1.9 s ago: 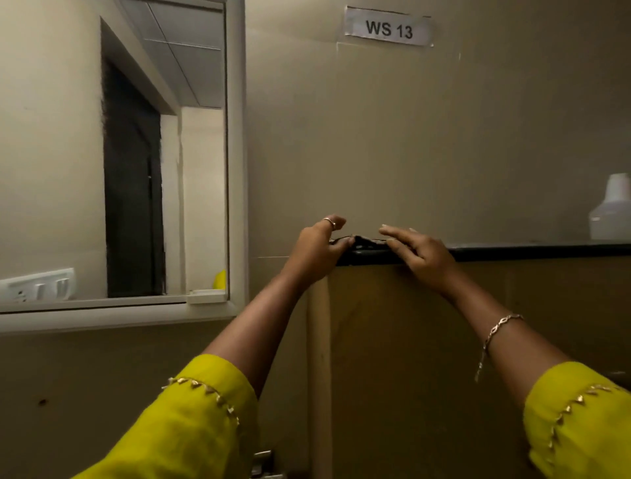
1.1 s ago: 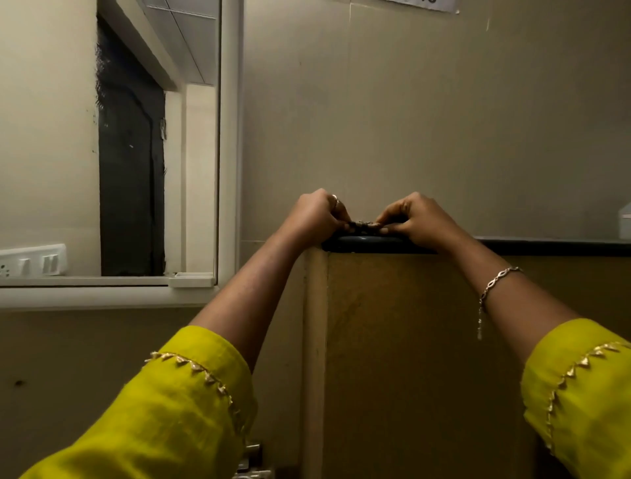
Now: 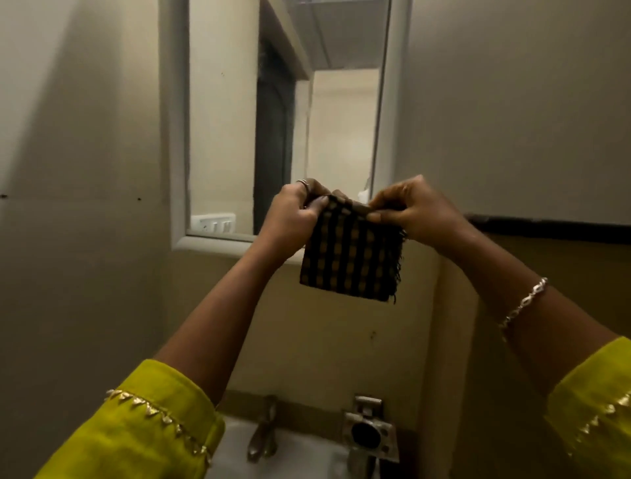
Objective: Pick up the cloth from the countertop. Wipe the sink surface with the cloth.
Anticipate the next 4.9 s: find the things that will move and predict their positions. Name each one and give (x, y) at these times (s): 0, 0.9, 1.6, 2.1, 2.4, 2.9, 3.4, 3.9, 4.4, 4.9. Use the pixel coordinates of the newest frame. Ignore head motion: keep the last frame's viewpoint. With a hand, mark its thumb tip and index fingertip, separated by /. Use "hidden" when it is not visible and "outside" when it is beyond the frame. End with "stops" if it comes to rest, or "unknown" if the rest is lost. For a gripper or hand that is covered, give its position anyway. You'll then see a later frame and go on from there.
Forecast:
dark checkered cloth: (352, 251) (191, 472) outside (218, 463) (226, 412) (232, 445) (235, 438) (231, 438) (187, 423) (205, 429)
left hand: (326, 195)/(336, 199) (202, 395)/(210, 397) outside outside outside outside outside outside outside outside
right hand: (365, 214)/(361, 214) (198, 443)/(191, 449) outside (216, 444)/(218, 443) (222, 420)/(221, 401) (210, 474)/(223, 435) (209, 448)/(230, 435) (207, 451)/(226, 439) (159, 434)/(173, 414) (178, 443)/(195, 427)

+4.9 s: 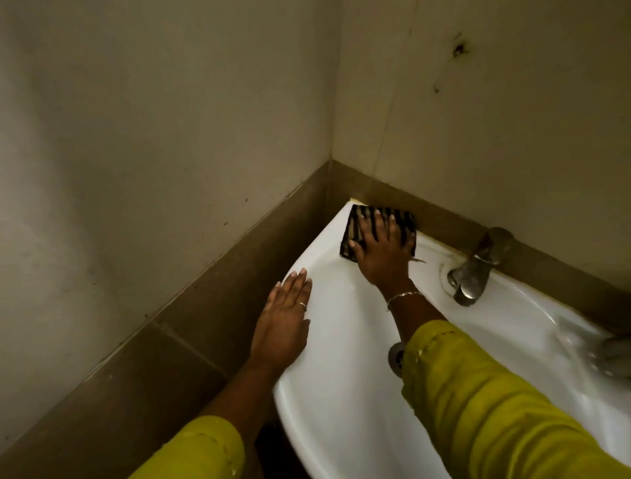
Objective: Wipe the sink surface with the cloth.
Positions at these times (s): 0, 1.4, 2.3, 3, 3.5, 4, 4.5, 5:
dark checkered cloth: (379, 234) (326, 243) (389, 247) (313, 262) (299, 298) (298, 355) (314, 424) outside
left hand: (304, 323)/(306, 285) (315, 308)/(295, 263) (312, 304)/(291, 262) (293, 293)/(267, 265) (262, 288)/(275, 279) (285, 308)/(285, 328) (311, 343)/(267, 315) (309, 353)/(279, 318)
right hand: (352, 243)/(364, 227) (305, 256)/(307, 236) (359, 258)/(383, 236) (286, 253)/(300, 235) (261, 286)/(281, 263) (257, 348)/(285, 303) (279, 424)/(281, 373) outside/(318, 447)

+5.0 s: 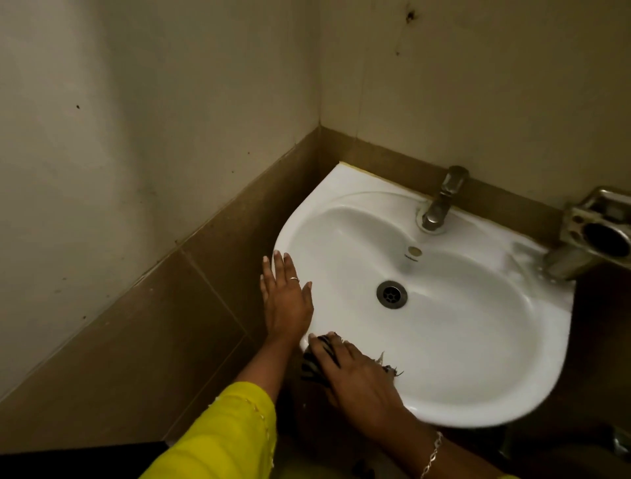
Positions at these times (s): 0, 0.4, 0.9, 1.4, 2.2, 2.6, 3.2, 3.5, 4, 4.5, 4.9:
dark checkered cloth: (341, 365) (381, 392) (463, 409) (523, 395) (528, 336) (542, 297) (530, 268) (506, 249) (461, 239) (415, 231) (386, 205)
left hand: (307, 278)/(281, 251) (305, 288)/(285, 253) (304, 296)/(286, 256) (312, 298)/(286, 257) (320, 284)/(310, 252) (320, 282)/(307, 257) (318, 284)/(304, 269) (319, 282)/(305, 267) (318, 280)/(305, 264) (315, 272)/(306, 249) (306, 261)/(298, 234)
right hand: (317, 386)/(316, 343) (362, 418)/(351, 364) (451, 414)/(422, 382) (522, 420)/(484, 359) (506, 346)/(533, 311) (515, 309)/(537, 270) (503, 272)/(537, 261) (481, 246)/(514, 247) (429, 245)/(447, 238) (392, 255)/(405, 225) (358, 213)/(372, 188)

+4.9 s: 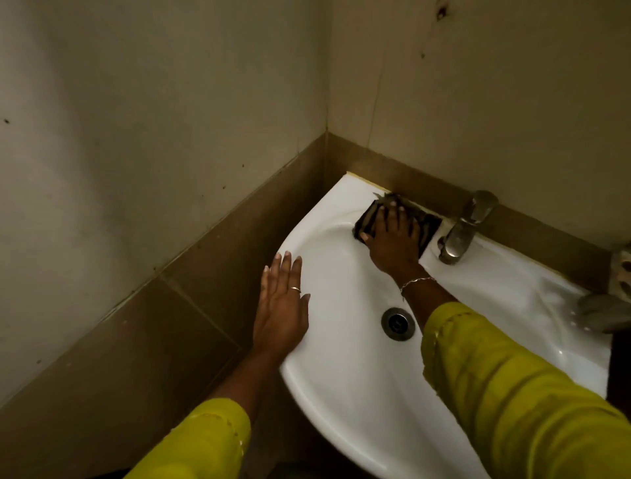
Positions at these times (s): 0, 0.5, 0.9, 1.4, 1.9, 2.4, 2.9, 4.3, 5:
dark checkered cloth: (396, 226) (308, 244) (301, 251) (299, 306) (318, 376) (354, 421) (443, 453) (437, 288) (438, 316)
left hand: (304, 290)/(296, 257) (305, 282)/(281, 248) (308, 282)/(281, 247) (283, 275)/(264, 252) (308, 287)/(292, 266) (324, 298)/(297, 266) (325, 305)/(296, 270) stops
right hand: (365, 233)/(382, 206) (308, 233)/(306, 212) (280, 256)/(291, 227) (275, 306)/(282, 272) (302, 372)/(298, 334) (342, 429)/(331, 381) (426, 460)/(401, 416) (456, 302)/(421, 288) (418, 292)/(420, 300)

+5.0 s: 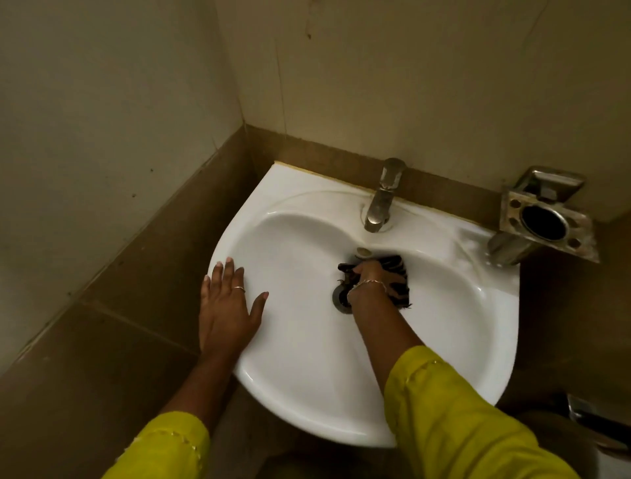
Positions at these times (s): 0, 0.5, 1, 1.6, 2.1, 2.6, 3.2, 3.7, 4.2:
dark checkered cloth: (379, 281) (365, 268) (315, 238) (287, 241) (270, 255) (263, 261) (276, 318) (349, 378) (400, 306)
left hand: (264, 290)/(237, 268) (266, 283)/(239, 266) (251, 278)/(239, 261) (246, 277)/(220, 250) (243, 274)/(218, 248) (241, 276)/(219, 249) (245, 277)/(223, 253) (252, 281)/(226, 256) (254, 281)/(226, 257)
right hand: (356, 263)/(362, 271) (339, 279)/(350, 277) (258, 212)/(271, 219) (262, 226)/(302, 223) (242, 264)/(247, 237) (229, 268)/(245, 242) (245, 347)/(245, 312) (334, 412)/(322, 371) (387, 330)/(386, 314)

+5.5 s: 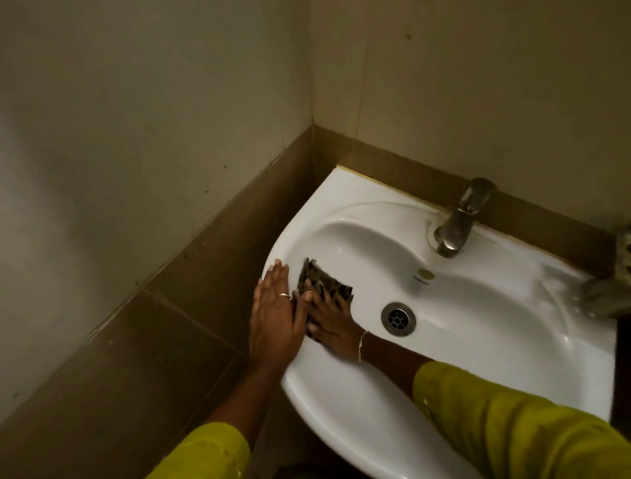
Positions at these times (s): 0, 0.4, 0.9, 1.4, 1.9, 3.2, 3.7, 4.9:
dark checkered cloth: (323, 292) (351, 257) (355, 285) (338, 341) (447, 389) (349, 304) (365, 307) (371, 268)
left hand: (305, 290)/(284, 260) (315, 289)/(286, 259) (325, 296)/(292, 264) (318, 294)/(289, 263) (312, 293)/(287, 266) (320, 293)/(288, 264) (319, 294)/(289, 263) (316, 289)/(288, 266)
right hand: (306, 323)/(306, 285) (343, 284)/(338, 264) (332, 296)/(337, 269) (333, 372)/(316, 325) (450, 418)/(413, 382) (337, 318)/(323, 296) (348, 332)/(347, 292) (382, 275)/(355, 264)

